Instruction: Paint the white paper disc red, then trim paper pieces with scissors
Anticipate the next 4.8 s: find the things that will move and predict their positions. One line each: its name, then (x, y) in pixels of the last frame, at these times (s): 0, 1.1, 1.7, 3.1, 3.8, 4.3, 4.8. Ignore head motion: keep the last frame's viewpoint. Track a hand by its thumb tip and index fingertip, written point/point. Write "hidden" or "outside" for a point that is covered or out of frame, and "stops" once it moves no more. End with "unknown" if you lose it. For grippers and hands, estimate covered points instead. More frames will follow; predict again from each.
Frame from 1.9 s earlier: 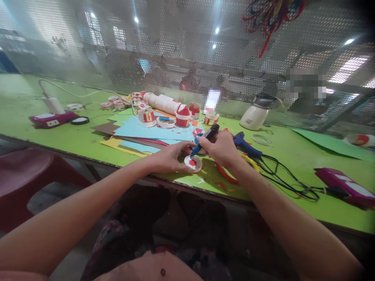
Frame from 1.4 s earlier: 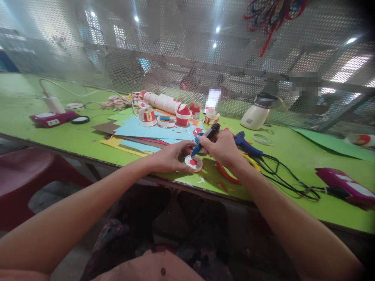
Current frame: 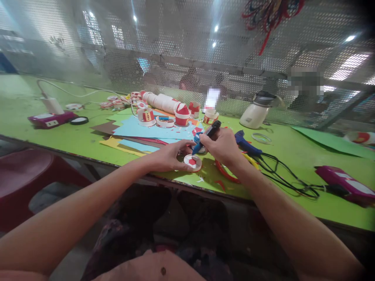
blue and black brush pen: (206, 137) (213, 130) (211, 132) (204, 139) (203, 139) stops
right hand: (201, 136)/(206, 145) (207, 124)/(211, 134) (205, 127)/(208, 138) (195, 134)/(202, 145) (194, 135)/(202, 145) (193, 135)/(201, 146) (191, 137)/(201, 146)

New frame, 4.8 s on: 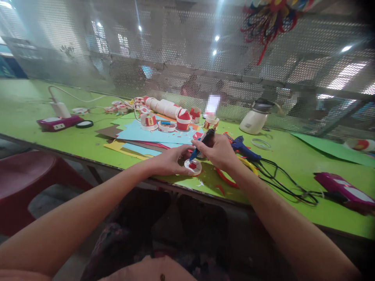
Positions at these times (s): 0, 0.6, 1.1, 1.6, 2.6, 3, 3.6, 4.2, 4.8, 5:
right hand: (192, 142)/(202, 151) (197, 137)/(205, 150) (196, 139)/(205, 151) (195, 141)/(205, 150) (197, 137)/(206, 149) (194, 141)/(204, 151) (193, 141)/(203, 152) (192, 144)/(203, 152) (199, 136)/(207, 149) (195, 139)/(203, 150)

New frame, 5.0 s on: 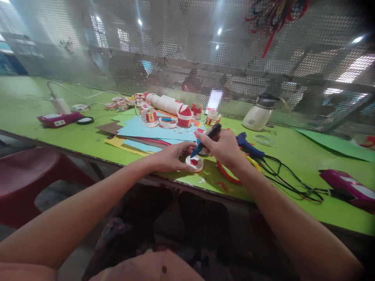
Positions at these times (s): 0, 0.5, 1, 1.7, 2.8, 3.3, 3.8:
right hand: (196, 135)/(205, 147) (195, 136)/(203, 147) (195, 137)/(204, 148) (203, 129)/(209, 143) (196, 136)/(203, 146) (194, 137)/(203, 147) (199, 133)/(207, 145)

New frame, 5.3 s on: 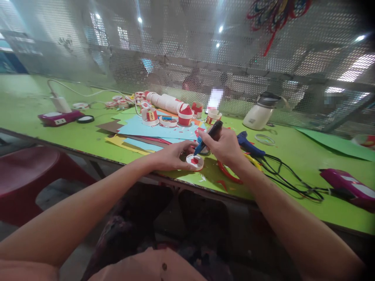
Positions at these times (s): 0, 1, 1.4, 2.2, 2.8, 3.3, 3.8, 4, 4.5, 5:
blue and black brush pen: (207, 138) (206, 140) (203, 144) (228, 121) (213, 131) (217, 130) (225, 125) (218, 130) (207, 138) (205, 139)
right hand: (199, 132)/(208, 145) (198, 135)/(205, 145) (195, 145)/(201, 148) (225, 112)/(226, 121) (206, 129)/(208, 135) (210, 124)/(214, 134) (224, 110)/(226, 128) (214, 117)/(218, 134) (197, 131)/(205, 144) (195, 135)/(204, 148)

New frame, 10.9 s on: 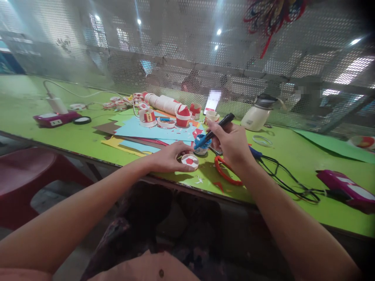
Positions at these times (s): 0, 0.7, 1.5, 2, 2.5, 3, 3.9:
blue and black brush pen: (214, 131) (209, 134) (199, 141) stops
left hand: (195, 171)/(194, 154) (195, 173)/(189, 159) (195, 172)/(186, 158) (195, 173)/(187, 158) (194, 172)/(191, 160) (193, 175)/(194, 159) (186, 169)/(194, 158)
right hand: (208, 121)/(210, 134) (202, 129)/(207, 139) (191, 139)/(200, 151) (190, 140)/(200, 151) (189, 144)/(197, 150) (190, 140)/(200, 151) (191, 141)/(198, 150)

